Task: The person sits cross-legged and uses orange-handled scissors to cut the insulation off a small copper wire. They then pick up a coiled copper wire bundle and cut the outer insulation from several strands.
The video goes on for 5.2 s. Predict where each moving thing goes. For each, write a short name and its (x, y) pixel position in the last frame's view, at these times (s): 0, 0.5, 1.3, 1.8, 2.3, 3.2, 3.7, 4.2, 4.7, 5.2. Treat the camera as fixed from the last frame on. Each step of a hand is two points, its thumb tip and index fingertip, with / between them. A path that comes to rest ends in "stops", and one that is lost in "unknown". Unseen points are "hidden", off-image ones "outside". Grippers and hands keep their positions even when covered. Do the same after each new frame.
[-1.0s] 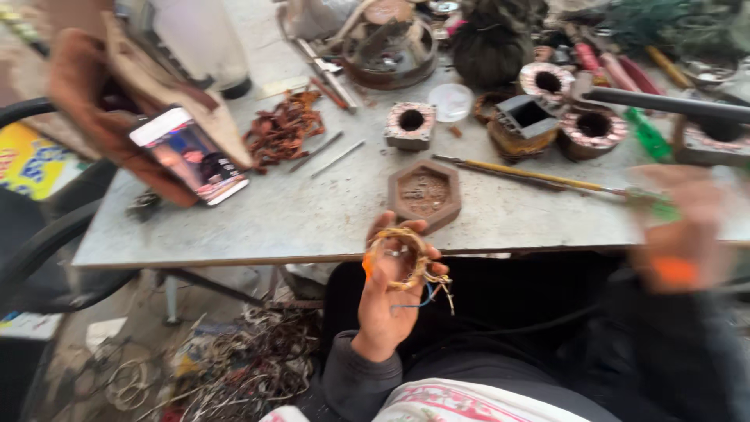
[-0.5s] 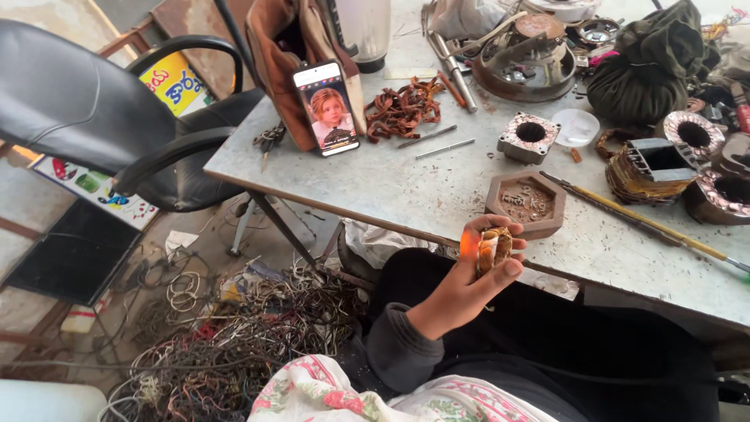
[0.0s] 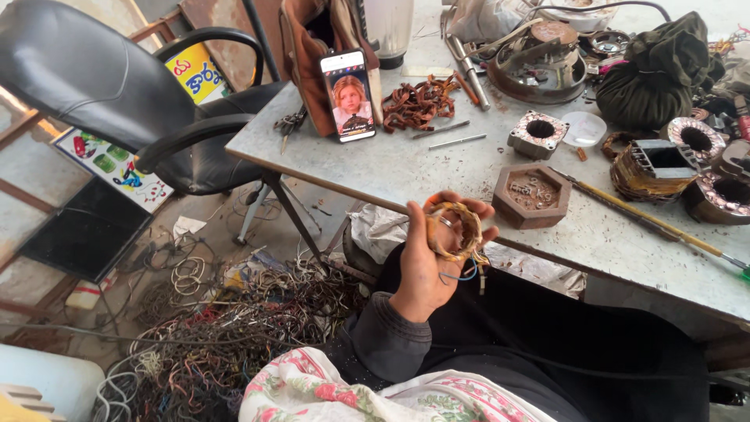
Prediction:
coiled copper wire bundle: (452, 231) (415, 251) (403, 259) (419, 280) (488, 294) (434, 256) (417, 258) (404, 265) (411, 269) (424, 273)
orange-handled scissors: (563, 348) (505, 362) (485, 351) (499, 350) (512, 330) (504, 354) (503, 350) (496, 352) (496, 354) (507, 350)
left hand: (408, 204)/(456, 202) (360, 234)/(408, 218) (355, 260)/(382, 231) (384, 277)/(400, 248) (444, 270)/(476, 258) (390, 248)/(424, 229) (369, 256)/(402, 226) (361, 279)/(383, 236) (364, 282)/(390, 240) (407, 266)/(411, 242)
right hand: (692, 313)/(716, 293) outside/(516, 400) outside/(488, 391) (491, 408)/(504, 368) (502, 399)/(506, 378) outside/(502, 365) (495, 413)/(513, 367) (484, 417)/(496, 363) (487, 418)/(501, 363) (492, 409)/(523, 377)

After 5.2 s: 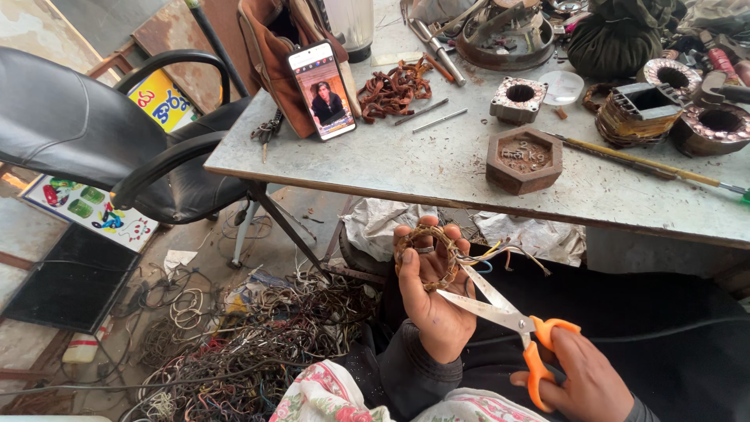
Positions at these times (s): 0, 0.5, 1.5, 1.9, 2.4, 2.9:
coiled copper wire bundle: (429, 258) (435, 257) (445, 257) (456, 249) (445, 242) (455, 245)
orange-handled scissors: (521, 324) (525, 319) (529, 326) (554, 314) (534, 331) (543, 328)
left hand: (410, 254)/(410, 229) (414, 253)/(416, 228) (450, 255)/(429, 236) (472, 244)/(459, 225) (428, 223)/(442, 213) (421, 225)/(450, 219)
right hand: (518, 385)/(542, 347) (515, 374)/(534, 335) (524, 382)/(538, 373) (555, 345)/(573, 340) (532, 384)/(543, 378) (534, 382)/(542, 359)

